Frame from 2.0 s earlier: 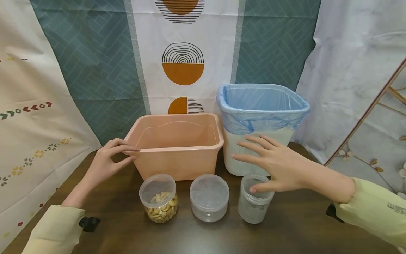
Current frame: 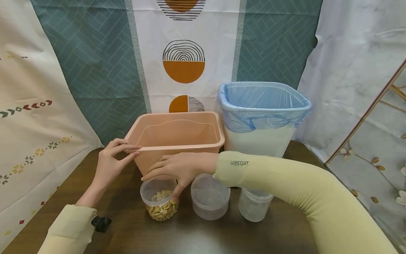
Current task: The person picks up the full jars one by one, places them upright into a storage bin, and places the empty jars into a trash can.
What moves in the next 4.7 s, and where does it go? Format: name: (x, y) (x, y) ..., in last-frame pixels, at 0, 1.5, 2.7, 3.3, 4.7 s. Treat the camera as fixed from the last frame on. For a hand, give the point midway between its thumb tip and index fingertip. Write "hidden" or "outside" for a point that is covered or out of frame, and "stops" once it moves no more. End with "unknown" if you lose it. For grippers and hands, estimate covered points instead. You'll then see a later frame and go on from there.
clear jar of cashews: (160, 198) (161, 199) (156, 125) (176, 116) (189, 135)
right hand: (155, 192) (155, 196) (152, 117) (171, 110) (185, 136)

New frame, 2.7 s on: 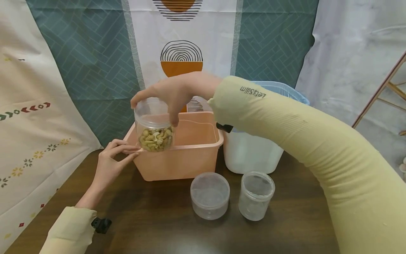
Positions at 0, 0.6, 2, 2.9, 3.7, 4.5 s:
clear jar of cashews: (154, 126) (174, 116) (188, 135) (198, 142) stops
right hand: (150, 117) (169, 111) (184, 136) (183, 130) (178, 94) (236, 67)

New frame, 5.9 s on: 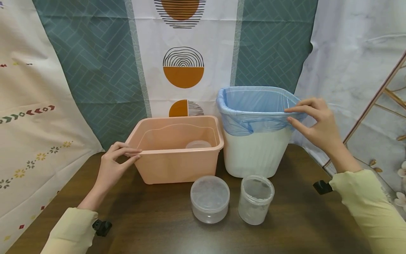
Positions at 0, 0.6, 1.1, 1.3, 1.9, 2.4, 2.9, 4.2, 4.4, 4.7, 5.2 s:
wide empty clear jar: (210, 200) (210, 200) (210, 200) (210, 200) (210, 200) (210, 200) (210, 200) (210, 198) (209, 196) (209, 191) (213, 166)
left hand: (137, 155) (137, 155) (136, 155) (136, 155) (168, 161) (197, 177) (211, 195) (216, 199) (215, 196) (216, 190) (222, 164)

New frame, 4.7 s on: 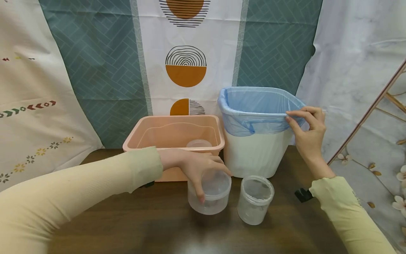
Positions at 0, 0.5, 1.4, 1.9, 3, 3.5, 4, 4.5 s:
wide empty clear jar: (209, 190) (215, 165) (224, 116) (231, 105) (251, 94) (253, 91) (249, 92) (249, 96)
left hand: (217, 189) (223, 163) (238, 108) (246, 95) (263, 85) (265, 82) (259, 85) (259, 89)

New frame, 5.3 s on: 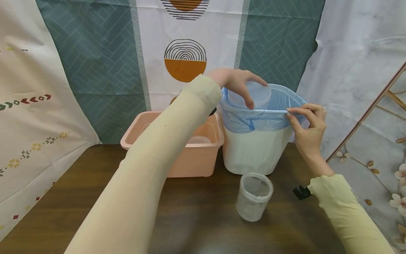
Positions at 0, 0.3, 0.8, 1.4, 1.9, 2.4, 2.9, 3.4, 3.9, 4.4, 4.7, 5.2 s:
tall empty clear jar: (254, 197) (254, 197) (254, 197) (254, 197) (254, 197) (254, 197) (254, 197) (255, 198) (256, 197) (251, 188) (245, 182) (233, 175)

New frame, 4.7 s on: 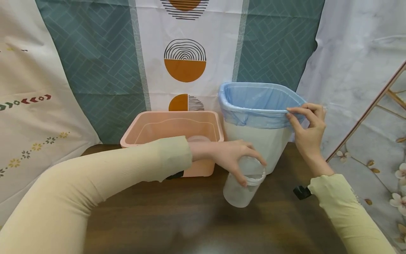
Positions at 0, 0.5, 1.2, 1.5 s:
tall empty clear jar: (244, 181) (232, 175) (232, 148) (233, 128)
left hand: (256, 176) (243, 168) (239, 138) (240, 117)

